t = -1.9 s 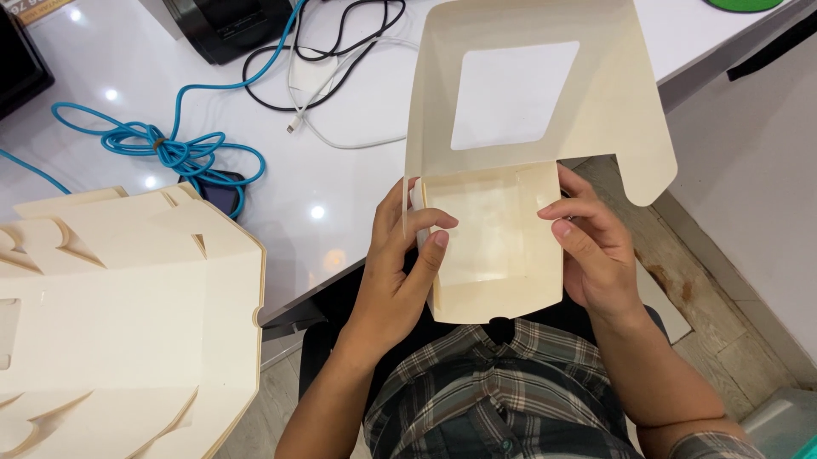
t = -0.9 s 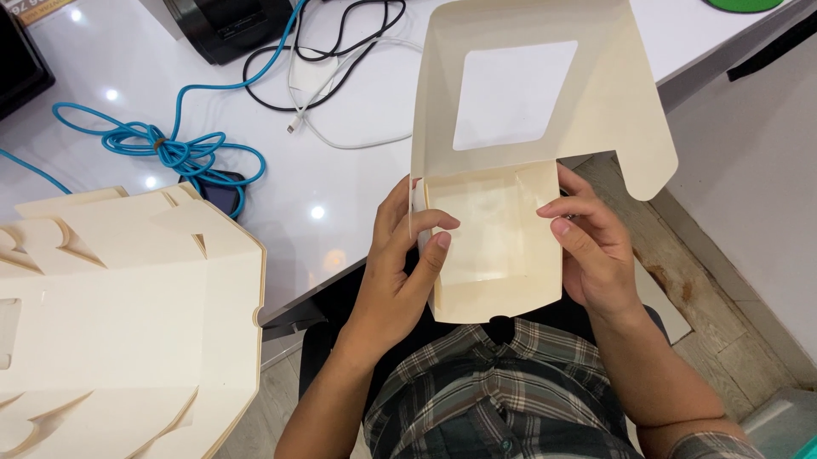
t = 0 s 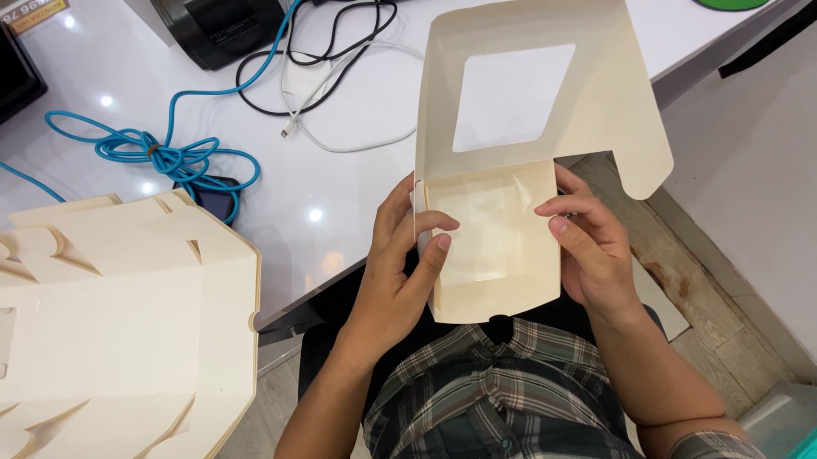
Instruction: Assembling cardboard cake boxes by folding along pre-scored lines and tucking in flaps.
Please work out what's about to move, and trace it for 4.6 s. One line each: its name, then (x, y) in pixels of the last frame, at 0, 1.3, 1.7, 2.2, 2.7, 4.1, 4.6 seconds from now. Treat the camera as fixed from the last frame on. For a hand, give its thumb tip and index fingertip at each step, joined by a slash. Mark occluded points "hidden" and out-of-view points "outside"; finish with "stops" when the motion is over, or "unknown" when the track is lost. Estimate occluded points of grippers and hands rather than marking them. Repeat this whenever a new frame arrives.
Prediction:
cream cardboard cake box with window lid: (504, 179) (453, 187) (464, 186) (473, 183) (486, 181) (494, 180) (494, 180)
left hand: (442, 234)/(454, 222) (397, 256)/(409, 236) (405, 257)/(419, 237) (415, 252)/(429, 233) (428, 246)/(441, 227) (436, 241)/(449, 224) (436, 240)/(449, 225)
right hand: (558, 219)/(544, 211) (516, 219)/(502, 215) (526, 218)/(511, 213) (534, 217)/(521, 212) (543, 218)/(531, 212) stops

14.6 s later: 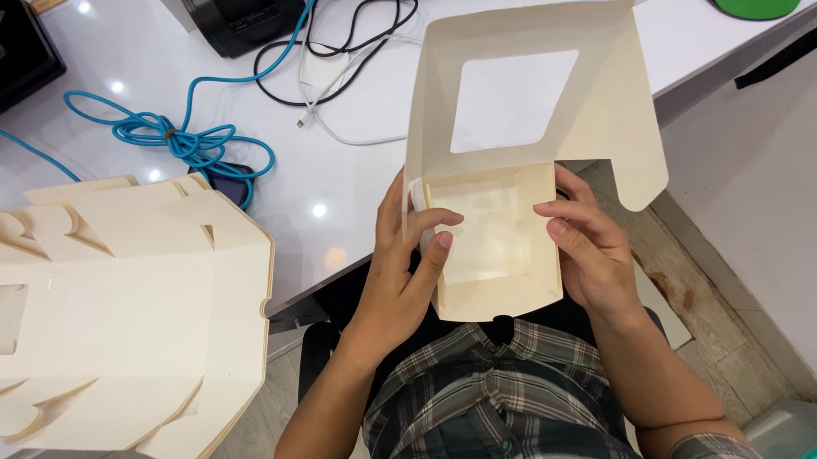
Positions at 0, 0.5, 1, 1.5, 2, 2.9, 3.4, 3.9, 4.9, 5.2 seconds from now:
cream cardboard cake box with window lid: (502, 180) (502, 178) (491, 177) (403, 152) (416, 111) (436, 168) (460, 159) (457, 152) (417, 152) (424, 146)
left hand: (443, 236)/(463, 223) (437, 236)/(461, 219) (424, 233)/(445, 210) (375, 225)/(350, 179) (382, 237)/(320, 206) (429, 248)/(346, 161) (433, 234)/(409, 168) (438, 234)/(419, 169) (421, 216)/(355, 167) (435, 216)/(378, 170)
right hand: (553, 225)/(542, 213) (561, 225)/(557, 187) (628, 221)/(642, 184) (549, 335)/(556, 313) (298, 231)/(306, 157) (460, 231)/(472, 216) (494, 230)/(509, 208) (489, 221)/(542, 168) (449, 227)/(471, 189) (454, 225)/(471, 190)

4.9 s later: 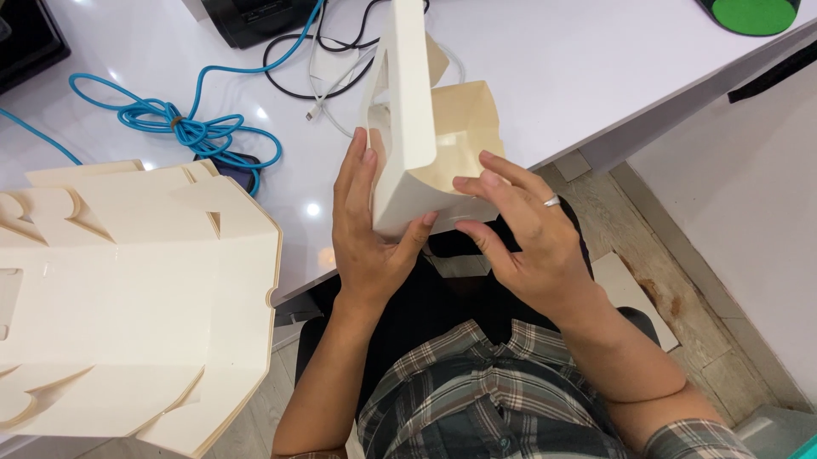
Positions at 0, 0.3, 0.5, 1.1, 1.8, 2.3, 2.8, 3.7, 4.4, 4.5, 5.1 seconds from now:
cream cardboard cake box with window lid: (431, 143) (437, 139) (444, 136) (454, 137) (472, 165) (503, 221) (443, 194) (392, 130) (410, 113) (410, 119) (415, 124)
left hand: (431, 208)/(370, 156) (444, 210)/(393, 159) (448, 210)/(404, 159) (447, 219)/(415, 156) (449, 242)/(425, 168) (437, 263)/(418, 164) (375, 256)/(353, 172) (377, 193)/(323, 125) (367, 170)/(336, 121) (360, 167)/(335, 122) (363, 157)/(336, 122)
right hand: (458, 219)/(487, 180) (463, 218)/(483, 183) (470, 200)/(472, 191) (469, 212)/(532, 170) (573, 160)/(565, 134) (611, 238)/(607, 152) outside outside outside outside outside

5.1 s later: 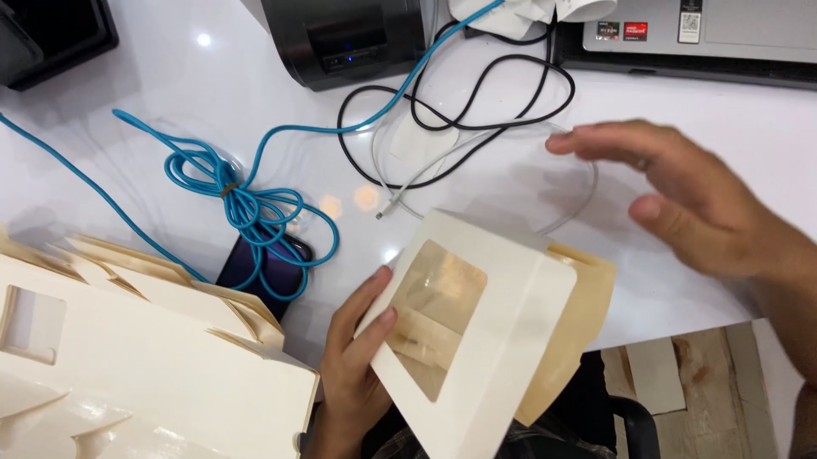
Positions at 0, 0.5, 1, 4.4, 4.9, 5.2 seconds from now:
cream cardboard cake box with window lid: (485, 331) (528, 292) (489, 331) hidden (499, 284) (465, 278)
left hand: (412, 341)/(391, 308) (432, 322)/(399, 285) (462, 430)/(357, 318) unknown
right hand: (637, 191)/(578, 124) (616, 328)/(591, 225) (589, 357)/(583, 245) unknown

